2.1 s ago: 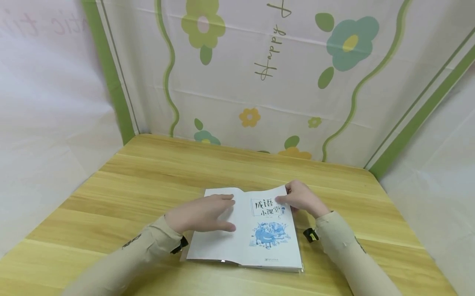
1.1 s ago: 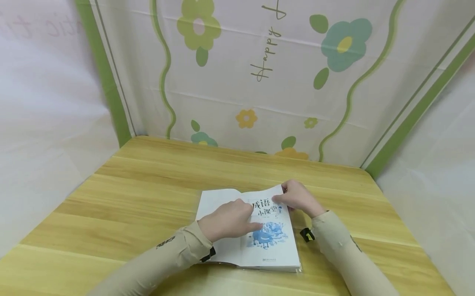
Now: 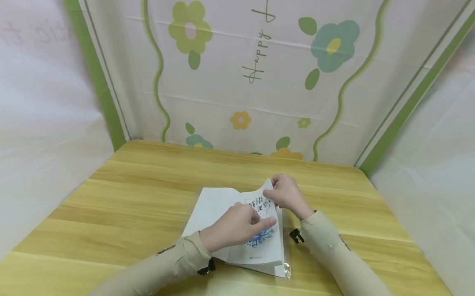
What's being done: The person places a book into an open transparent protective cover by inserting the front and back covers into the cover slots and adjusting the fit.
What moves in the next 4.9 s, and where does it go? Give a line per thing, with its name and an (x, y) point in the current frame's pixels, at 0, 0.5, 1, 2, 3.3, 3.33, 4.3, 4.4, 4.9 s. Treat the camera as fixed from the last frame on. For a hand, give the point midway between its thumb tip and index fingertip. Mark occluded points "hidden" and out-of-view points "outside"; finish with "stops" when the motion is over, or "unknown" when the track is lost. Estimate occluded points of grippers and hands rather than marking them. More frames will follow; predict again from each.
white paperback book: (239, 234) (233, 228) (232, 228) (232, 230) (237, 233) (235, 233) (228, 226) stops
left hand: (263, 231) (265, 236) (259, 239) (248, 228) (240, 219) (239, 218) (195, 212) (194, 213) (187, 217)
right hand: (270, 194) (268, 195) (266, 196) (259, 188) (260, 229) stops

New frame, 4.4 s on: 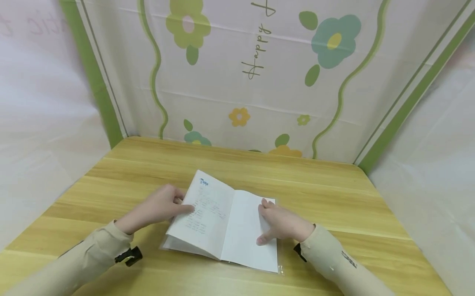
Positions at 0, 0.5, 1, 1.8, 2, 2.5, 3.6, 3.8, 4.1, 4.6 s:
transparent plastic book cover: (279, 268) (280, 267) (281, 265) (285, 262) (285, 262) (268, 242) stops
left hand: (192, 211) (185, 215) (182, 218) (183, 222) (189, 219) (228, 209) (243, 209) (243, 209) (241, 208) (243, 203)

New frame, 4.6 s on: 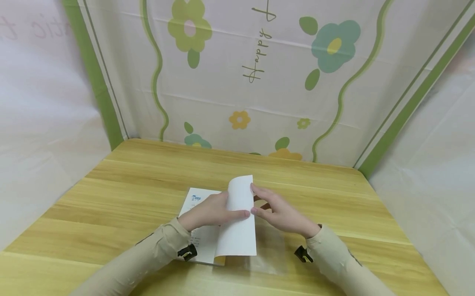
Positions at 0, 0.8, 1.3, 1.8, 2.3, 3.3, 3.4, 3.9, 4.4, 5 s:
white paperback book: (226, 228) (224, 229) (229, 229) (222, 229) (221, 229) (217, 233) stops
transparent plastic book cover: (267, 245) (267, 245) (267, 245) (267, 245) (259, 243) (256, 237) stops
left hand: (243, 207) (239, 205) (240, 207) (239, 207) (236, 198) (239, 212) (239, 211) (237, 211) (238, 213) (240, 217)
right hand: (250, 199) (248, 201) (252, 202) (248, 205) (256, 219) (258, 230) (258, 230) unknown

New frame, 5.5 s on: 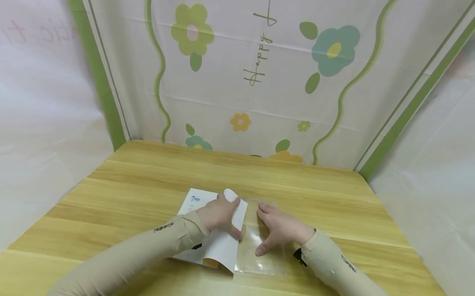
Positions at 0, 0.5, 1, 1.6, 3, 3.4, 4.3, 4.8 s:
left hand: (240, 220) (241, 219) (240, 211) (241, 212) (241, 211) (242, 212) (232, 212) (230, 219)

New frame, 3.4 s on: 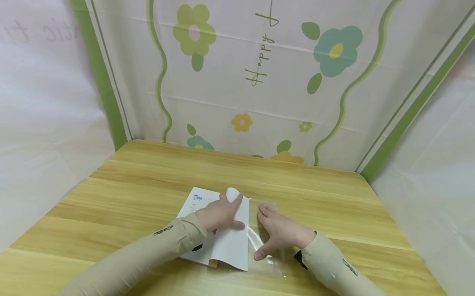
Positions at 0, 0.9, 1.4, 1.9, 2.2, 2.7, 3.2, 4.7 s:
left hand: (243, 212) (233, 212) (231, 219) (230, 221) stops

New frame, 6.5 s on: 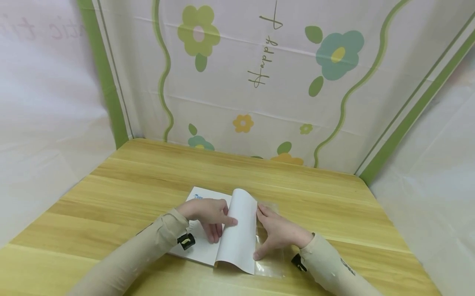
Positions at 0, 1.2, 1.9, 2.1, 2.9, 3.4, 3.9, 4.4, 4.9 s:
transparent plastic book cover: (262, 242) (262, 241) (263, 242) (262, 242) (263, 242) (264, 243) (267, 249) (269, 254) (271, 256)

